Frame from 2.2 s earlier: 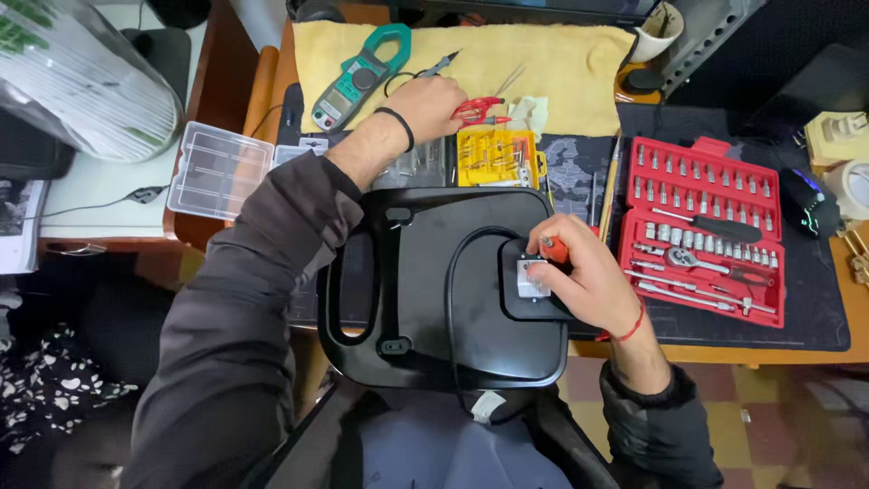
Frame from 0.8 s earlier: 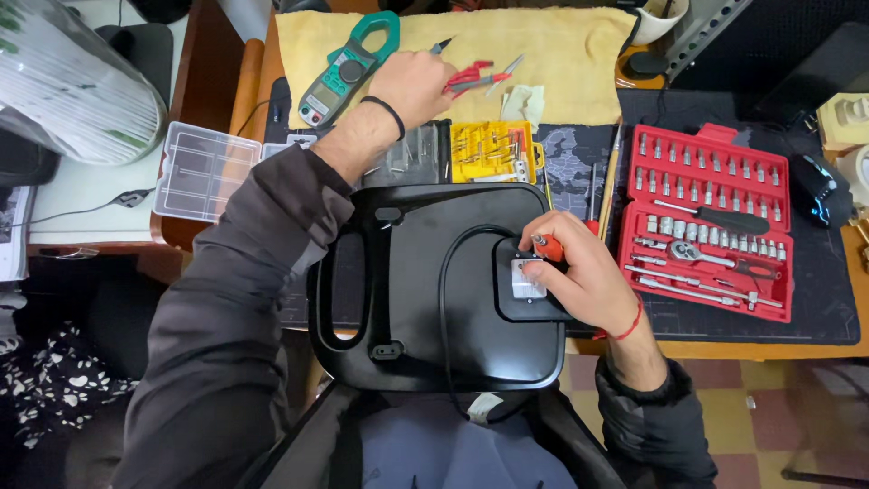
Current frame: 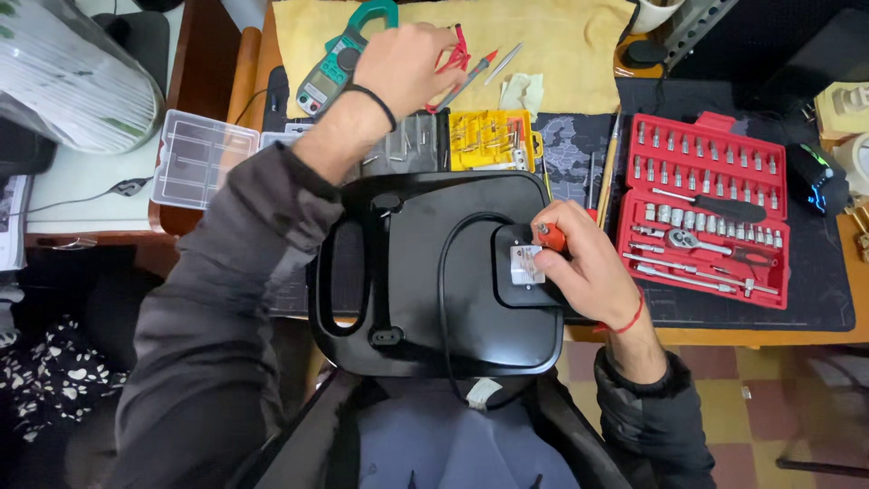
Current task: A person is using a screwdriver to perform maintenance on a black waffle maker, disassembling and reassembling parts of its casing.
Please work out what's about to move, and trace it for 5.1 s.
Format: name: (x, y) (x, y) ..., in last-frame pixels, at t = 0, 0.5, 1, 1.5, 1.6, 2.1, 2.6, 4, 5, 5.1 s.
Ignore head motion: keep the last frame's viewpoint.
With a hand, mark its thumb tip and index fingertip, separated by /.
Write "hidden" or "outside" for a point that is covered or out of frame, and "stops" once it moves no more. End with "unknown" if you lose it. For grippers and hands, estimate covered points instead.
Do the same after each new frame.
red and yellow screwdriver: (550, 236) (576, 246) (592, 204) (564, 186) (558, 193) (551, 215) (549, 213) (535, 230) (538, 224) (538, 221)
red multimeter test lead: (454, 57) (451, 94) (451, 94) (451, 94) (451, 94) hidden hidden hidden hidden hidden
left hand: (467, 81)/(442, 53) (409, 274)/(426, 248) (397, 209)/(408, 199) (398, 196)/(408, 185) (399, 211)/(410, 189) stops
right hand: (531, 251)/(535, 246) (585, 254)/(576, 228) (601, 212)/(613, 184) (569, 202)/(574, 138) (562, 209)/(570, 153) (550, 241)/(555, 195) (541, 236)/(551, 188) (528, 246)/(534, 219) (532, 241)/(540, 225) (533, 234)/(535, 224)

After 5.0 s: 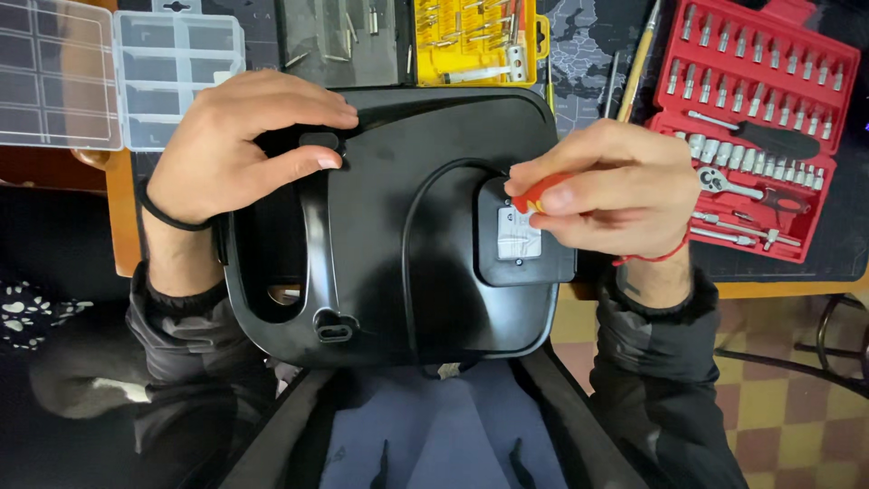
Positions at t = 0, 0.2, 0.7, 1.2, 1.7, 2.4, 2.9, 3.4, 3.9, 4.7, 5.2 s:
red and yellow screwdriver: (538, 196) (539, 195) (539, 190) (535, 194) (551, 177) (581, 101) (582, 106) (613, 146) (594, 157) (573, 185) (563, 203)
right hand: (526, 217)/(541, 201) (528, 210)/(535, 206) (527, 218)/(546, 187) (542, 226)/(541, 205) (556, 197)/(557, 156) (601, 72)/(587, 40) (606, 74)/(594, 37) (620, 150)/(680, 42) (579, 178)/(635, 88) (544, 213)/(605, 156) (568, 220)/(551, 213)

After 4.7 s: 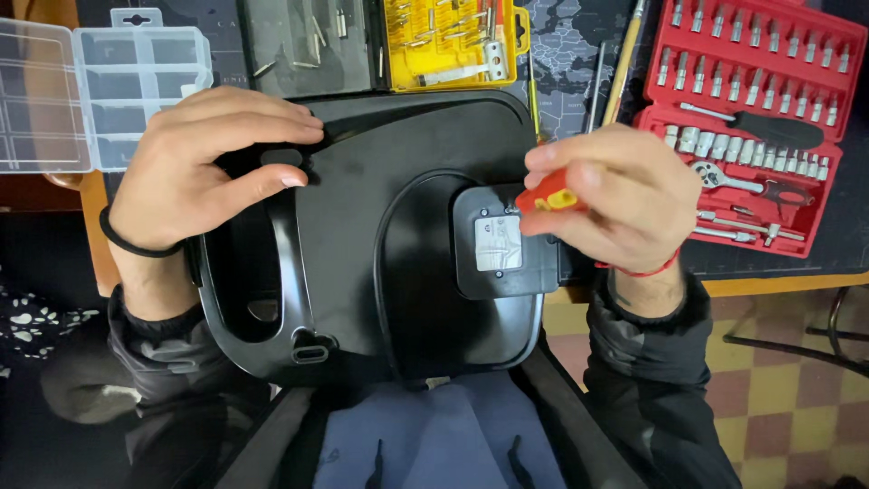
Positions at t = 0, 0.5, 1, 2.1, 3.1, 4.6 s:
red and yellow screwdriver: (547, 196) (537, 215) (544, 204) (540, 203) (579, 212) (527, 282)
right hand: (521, 223)/(575, 167) (543, 233)/(525, 226) (521, 231)/(559, 189) (523, 226)/(554, 198) (585, 227)/(620, 170) (520, 312)/(526, 288)

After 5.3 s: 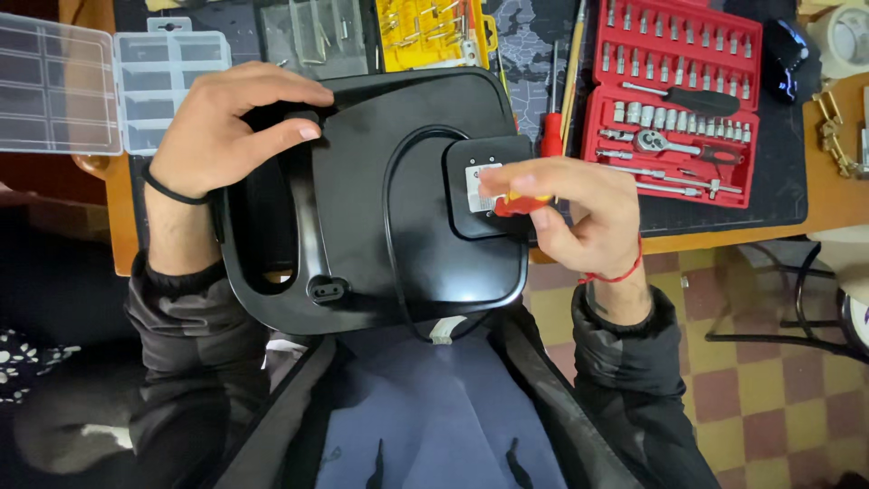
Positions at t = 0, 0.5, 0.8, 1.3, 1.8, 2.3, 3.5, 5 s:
red and yellow screwdriver: (520, 202) (549, 108) (485, 73) (454, 89) (458, 95) (503, 25) outside outside
left hand: (319, 127)/(328, 103) (315, 128)/(329, 97) (358, 82)/(374, 34) (393, 74)/(402, 73) (396, 97)/(408, 68) (231, 27)/(238, 14) (301, 92)/outside (298, 86)/outside
right hand: (536, 208)/(512, 194) (580, 123)/(627, 83) (509, 94)/(539, 65) (469, 102)/(455, 64) (467, 100)/(451, 76) (514, 40)/(492, 33) (467, 39)/(493, 23) (483, 33)/(505, 9)

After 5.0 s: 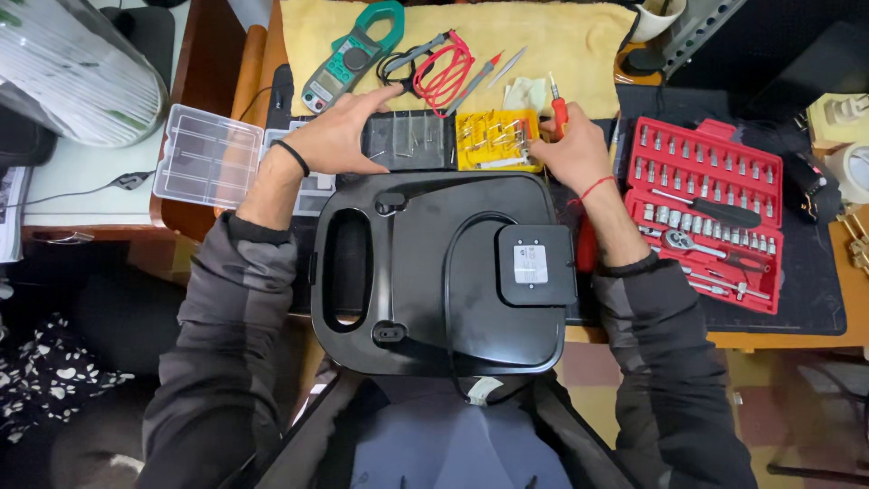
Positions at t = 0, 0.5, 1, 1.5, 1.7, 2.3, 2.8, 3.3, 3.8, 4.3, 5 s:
red and yellow screwdriver: (559, 110) (583, 97) (584, 81) (579, 94) (582, 111) (605, 192) (600, 255) (587, 255) (589, 249) (604, 212) (574, 170)
red multimeter test lead: (443, 72) (443, 72) (443, 72) (443, 72) (443, 72) (443, 72) (443, 72) (443, 72) (443, 72) (443, 72) (450, 116)
yellow bit case with translucent lid: (454, 140) (457, 128) (449, 113) (437, 131) (439, 150) (452, 224) (452, 262) stops
left hand: (386, 175)/(399, 85) (388, 170)/(401, 69) (371, 161)/(376, 51) (356, 177)/(365, 63) (360, 199)/(370, 81) (370, 278)/(389, 164) (368, 313)/(393, 207) (365, 315)/(393, 214) (364, 323)/(391, 209) (376, 220)/(398, 129) (441, 157)/(438, 121)
right hand: (533, 147)/(551, 132) (545, 120)/(562, 111) (543, 103)/(559, 94) (538, 117)/(558, 118) (538, 134)/(560, 134) (559, 208)/(583, 212) (562, 266)/(589, 271) (558, 262)/(585, 268) (556, 260)/(574, 245) (609, 214)/(588, 215) (586, 173)/(567, 185)

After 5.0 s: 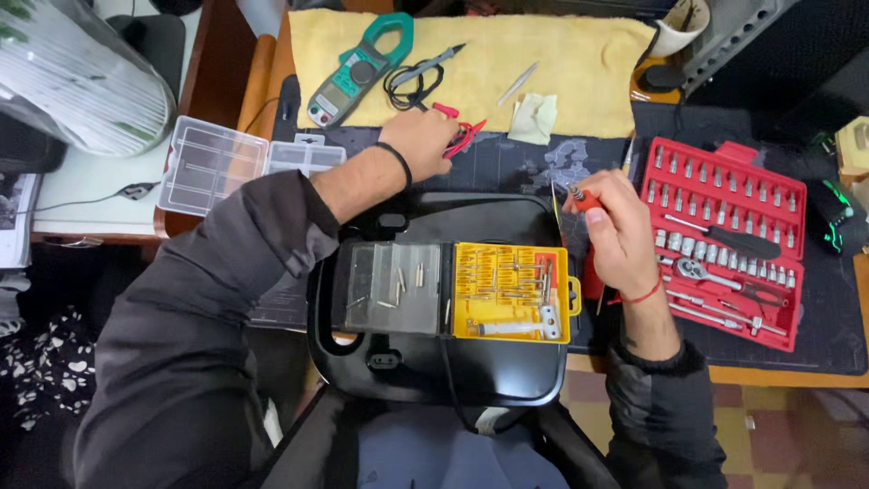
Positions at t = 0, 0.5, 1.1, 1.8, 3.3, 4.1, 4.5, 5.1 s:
red and yellow screwdriver: (582, 201) (584, 198) (577, 195) (591, 256) (573, 292) (583, 272) (593, 269) (593, 269)
red multimeter test lead: (459, 133) (474, 86) (492, 73) (488, 101) stops
left hand: (450, 173)/(447, 135) (453, 119)/(460, 103) (479, 103)/(466, 62) (439, 297)/(450, 263) (527, 309)/(531, 306) (528, 236)/(532, 247) (546, 250)/(537, 254) (540, 247)/(528, 252)
right hand: (594, 205)/(574, 214) (591, 202)/(572, 214) (585, 198)/(573, 209) (590, 260)/(580, 248) (566, 298)/(546, 276) (576, 275)/(562, 259) (588, 273)/(568, 267) (587, 270)/(567, 266)

